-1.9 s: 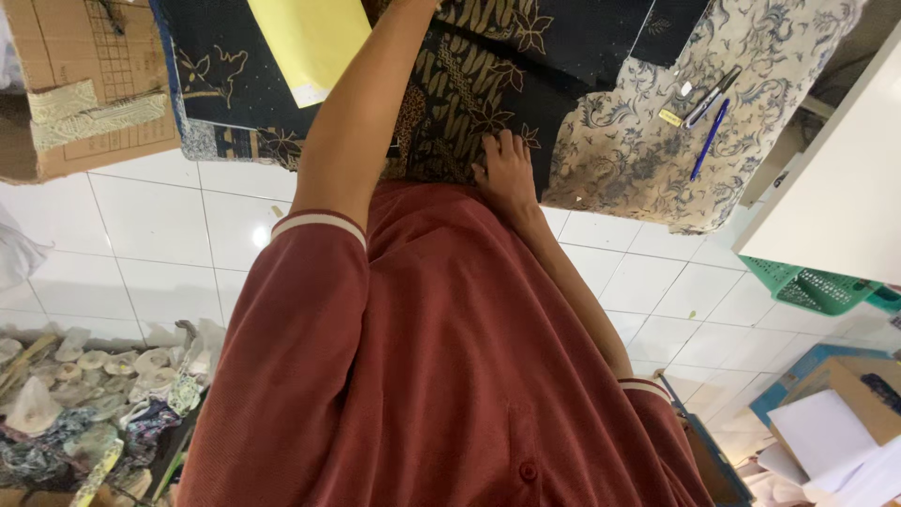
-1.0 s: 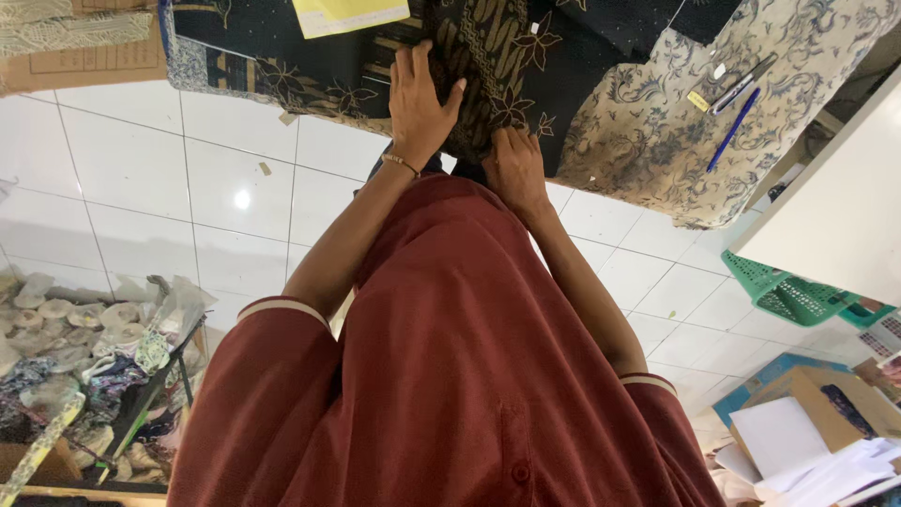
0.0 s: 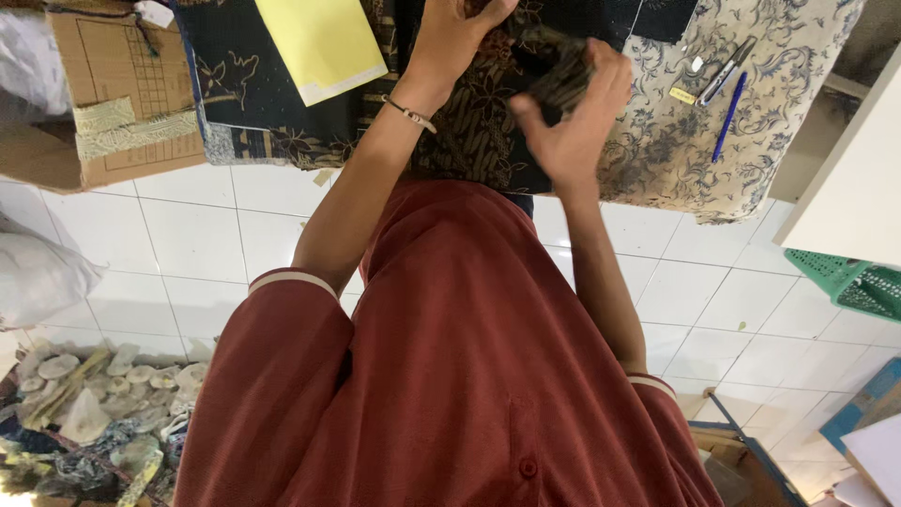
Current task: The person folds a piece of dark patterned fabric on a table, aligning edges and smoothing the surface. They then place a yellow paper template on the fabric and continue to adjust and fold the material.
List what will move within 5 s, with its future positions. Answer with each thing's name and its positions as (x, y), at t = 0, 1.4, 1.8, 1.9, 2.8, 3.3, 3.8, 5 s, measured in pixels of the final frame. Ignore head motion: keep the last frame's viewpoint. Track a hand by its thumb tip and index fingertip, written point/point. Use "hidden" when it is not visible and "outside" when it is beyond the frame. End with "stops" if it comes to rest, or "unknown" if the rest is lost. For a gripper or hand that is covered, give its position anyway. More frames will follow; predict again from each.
dark batik fabric panel: (514, 77) outside (551, 3) (547, 14) (530, 133) (536, 132) (535, 142) (541, 60)
left hand: (508, 6)/outside (503, 9)/(495, 0) (480, 101)/(455, 63) (479, 107)/(448, 67) (481, 163)/(467, 177) (481, 172)/(462, 189) (512, 177)/(507, 146) (476, 78)/(449, 57)

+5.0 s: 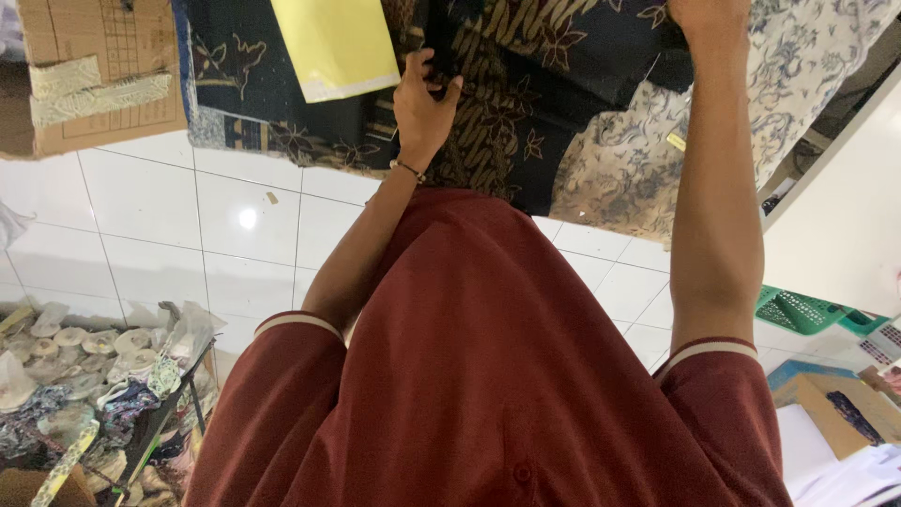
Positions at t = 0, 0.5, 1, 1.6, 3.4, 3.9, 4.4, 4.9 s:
dark batik fabric panel: (528, 70) (531, 78) (518, 93) (505, 145) (566, 62) (550, 125) (535, 136) (529, 121)
left hand: (458, 79)/(431, 52) (461, 64)/(447, 38) (470, 61)/(452, 40) (460, 121)/(423, 65) (483, 126)/(471, 115) (495, 169)/(478, 165) (514, 165)/(498, 164) (465, 160)/(456, 163)

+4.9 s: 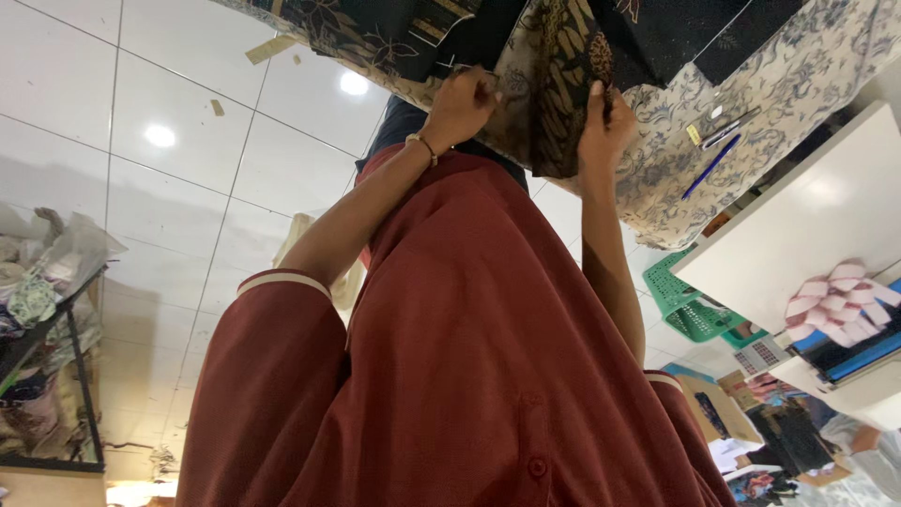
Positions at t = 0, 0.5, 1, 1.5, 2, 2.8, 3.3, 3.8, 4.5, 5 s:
dark batik fabric panel: (577, 63) (596, 22) (599, 34) (595, 43) (575, 39) (572, 58) (584, 40) outside outside outside
left hand: (497, 93)/(486, 95) (524, 61)/(516, 64) (518, 107)/(512, 111) (516, 109)/(522, 95) (476, 113)/(473, 91) (484, 108)/(453, 82) (481, 99)/(467, 79) (466, 68)/(463, 69) outside outside
right hand: (597, 87)/(584, 104) (501, 116)/(503, 97) (514, 151)/(522, 140) (523, 159)/(535, 155) (573, 146)/(604, 149) (579, 170)/(590, 193) (582, 170)/(585, 183) (575, 159)/(578, 165) outside outside

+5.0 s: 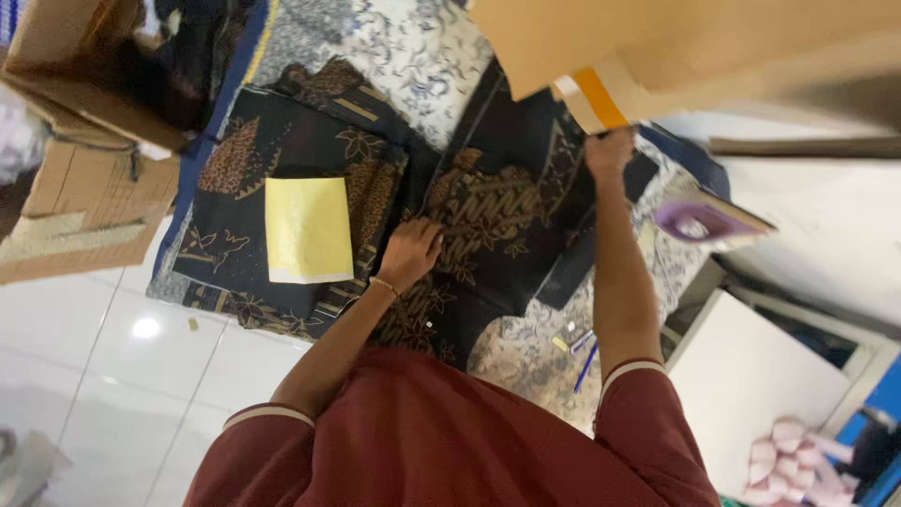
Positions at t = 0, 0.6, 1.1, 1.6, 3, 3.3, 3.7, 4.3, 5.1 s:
dark batik fabric panel: (500, 211) (503, 194) (487, 226) (469, 279) (514, 310) (486, 289) (475, 294) (450, 299) (460, 354)
left hand: (439, 235)/(434, 227) (442, 227)/(441, 220) (444, 235)/(442, 223) (442, 288)/(438, 263) (458, 297)/(445, 272) (438, 331)/(428, 295) (416, 361)/(401, 327) (366, 368)/(343, 353) (311, 293)/(306, 271)
right hand: (588, 125)/(611, 106) (612, 100)/(625, 98) (553, 207)/(549, 201) (478, 350)/(478, 342) (683, 241)/(688, 229) (650, 220)/(649, 214) (587, 204)/(604, 191) (584, 183)/(587, 172) (372, 283)/(369, 274)

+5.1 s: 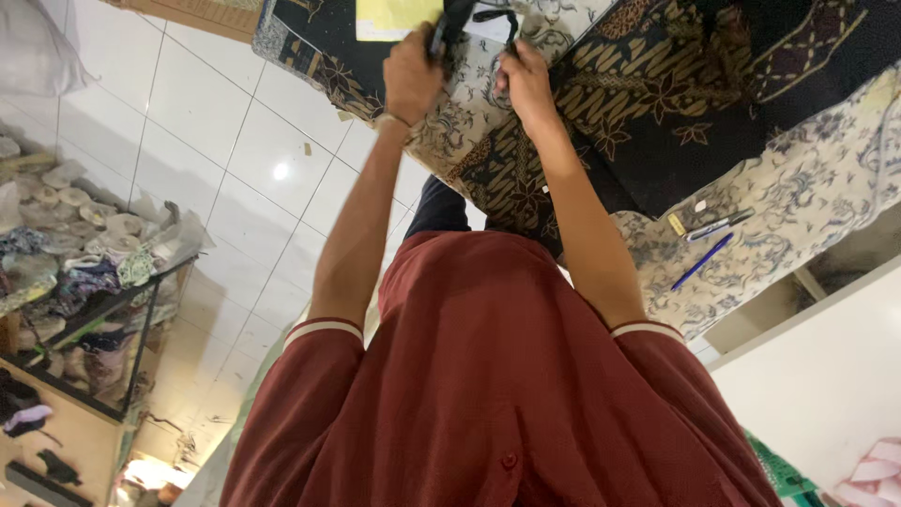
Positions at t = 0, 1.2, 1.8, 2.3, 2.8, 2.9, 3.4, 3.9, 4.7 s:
dark batik fabric panel: (655, 106) (655, 106) (655, 106) (655, 106) (648, 78) (639, 88) (617, 94) (551, 126) (521, 112)
narrow dark fabric strip: (496, 20) (450, 160) (463, 136) hidden hidden hidden hidden hidden hidden
left hand: (432, 56)/(430, 29) (440, 119)/(432, 96) (448, 96)/(439, 76) unknown
right hand: (504, 60)/(500, 51) (416, 223)/(430, 207) (533, 218)/(545, 200) (681, 164)/(681, 150) outside outside (656, 34)/outside (585, 85)/(640, 53) (606, 64)/(637, 24)

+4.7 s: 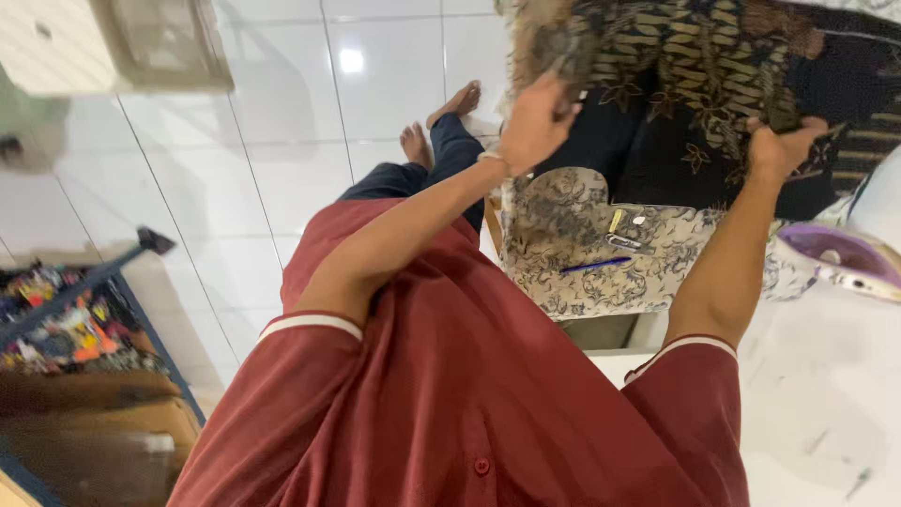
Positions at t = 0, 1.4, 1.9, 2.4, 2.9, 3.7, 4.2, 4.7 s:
dark batik fabric panel: (690, 99) (688, 137) (692, 122) (696, 123) (706, 134) (724, 160) (737, 157) (731, 150)
left hand: (579, 109)/(564, 102) (476, 66)/(467, 50) (500, 122)/(490, 115) (489, 112)/(477, 113) (487, 118)/(472, 117) (534, 122)/(519, 116) (523, 132)/(515, 114) (525, 121)/(516, 112)
right hand: (756, 120)/(803, 113) (474, 176)/(487, 157) (505, 147)/(529, 119) (524, 131)/(534, 121) (529, 137)/(534, 134) (644, 144)/(685, 132) (692, 141)/(734, 136) (704, 142)/(756, 141)

